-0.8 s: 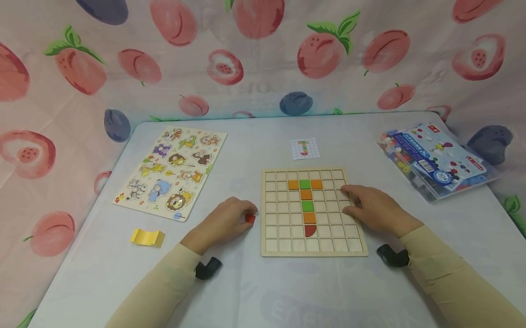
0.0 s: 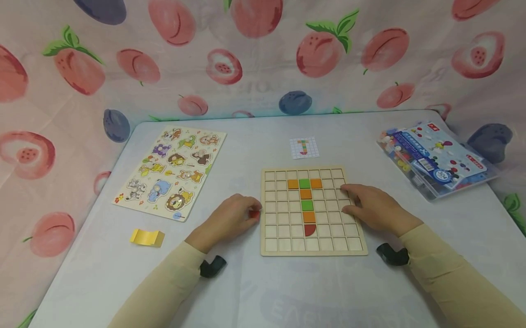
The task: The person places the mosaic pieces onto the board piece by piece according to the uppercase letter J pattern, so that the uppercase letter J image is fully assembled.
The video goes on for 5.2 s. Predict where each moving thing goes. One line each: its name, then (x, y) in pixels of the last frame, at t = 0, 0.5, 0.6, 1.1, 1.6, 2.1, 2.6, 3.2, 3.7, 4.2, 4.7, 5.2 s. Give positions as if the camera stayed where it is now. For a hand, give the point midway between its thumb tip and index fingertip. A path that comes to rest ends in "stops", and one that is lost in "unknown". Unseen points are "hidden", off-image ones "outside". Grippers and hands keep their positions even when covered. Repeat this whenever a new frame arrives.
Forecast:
red quarter-circle mosaic piece: (256, 215) (267, 217) (268, 218) (279, 221) (287, 226) (292, 228) (293, 229) (295, 229) stops
left hand: (261, 215) (272, 218) (274, 219) (285, 222) (293, 227) (297, 228) stops

